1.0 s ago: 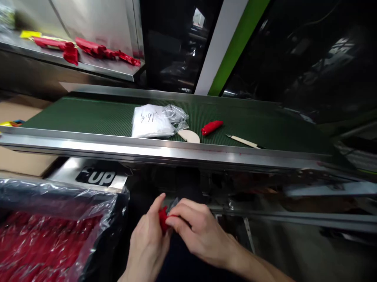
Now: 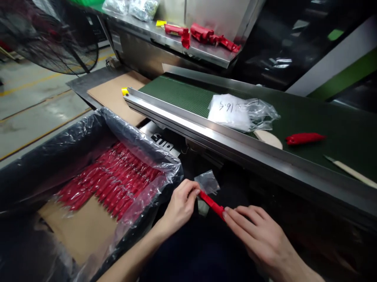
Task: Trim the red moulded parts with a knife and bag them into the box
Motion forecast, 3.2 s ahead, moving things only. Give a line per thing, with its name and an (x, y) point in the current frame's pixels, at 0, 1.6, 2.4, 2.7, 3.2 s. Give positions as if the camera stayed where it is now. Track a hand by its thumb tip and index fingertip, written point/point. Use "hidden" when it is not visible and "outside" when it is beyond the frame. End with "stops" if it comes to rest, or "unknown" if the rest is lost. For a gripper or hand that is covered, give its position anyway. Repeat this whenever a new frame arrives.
red moulded plastic part: (212, 204) hidden (189, 191) (192, 192) (188, 205)
small clear plastic bag: (207, 183) (170, 198) (164, 177) (166, 186) (184, 198)
left hand: (199, 188)/(201, 194) (173, 206)/(177, 212) (178, 201)/(183, 203) (185, 205)/(189, 210) (171, 195)/(173, 196)

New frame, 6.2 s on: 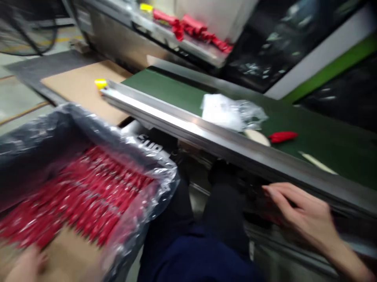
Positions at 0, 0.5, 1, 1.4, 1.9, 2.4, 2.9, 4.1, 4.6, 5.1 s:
red moulded plastic part: (283, 137) (283, 137) (335, 137) (311, 190) (217, 201) (219, 196) (224, 192) (224, 192) (265, 198) (238, 203)
small clear plastic bag: hidden hidden hidden hidden hidden (278, 119) (245, 185) (249, 193) (224, 183) (226, 186)
right hand: (270, 195)/(266, 195) (302, 130)/(305, 124) (351, 157)/(359, 156) (330, 211)/(349, 206) (254, 123)/(249, 120) (270, 128)/(262, 133) (257, 190)/(250, 200) (258, 201)/(253, 192) (297, 225)/(302, 219) (272, 232)/(256, 221)

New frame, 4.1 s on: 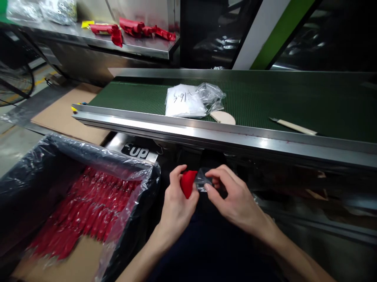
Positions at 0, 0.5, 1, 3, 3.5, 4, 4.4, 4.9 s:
red moulded plastic part: (188, 183) (209, 182) (198, 191) hidden hidden hidden hidden hidden
small clear plastic bag: (203, 179) (187, 175) (186, 178) hidden hidden hidden hidden hidden
slim metal utility knife: (293, 127) (293, 127) (293, 127) (293, 127) (293, 127) (276, 120) (284, 113) (210, 88)
left hand: (195, 187)/(186, 169) (185, 175)/(184, 177) (185, 177)/(187, 178) unknown
right hand: (207, 186)/(204, 178) (235, 202)/(230, 196) (222, 212)/(209, 205) unknown

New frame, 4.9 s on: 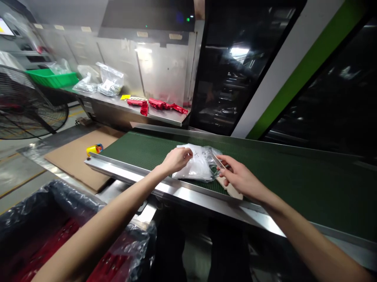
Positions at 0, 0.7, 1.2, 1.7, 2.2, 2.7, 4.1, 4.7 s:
slim metal utility knife: (221, 164) (195, 158) (194, 162) (191, 164) (190, 163) (271, 174) (293, 174) (293, 174)
left hand: (194, 157)/(191, 157) (190, 157)/(187, 156) (190, 154)/(187, 156) (187, 149)/(185, 150) (179, 141)/(178, 143) (185, 170)/(186, 164) outside outside
right hand: (220, 168)/(213, 158) (201, 163)/(195, 158) (199, 167)/(192, 164) (199, 169)/(190, 168) (199, 170)/(190, 167) (280, 180)/(269, 171) outside outside

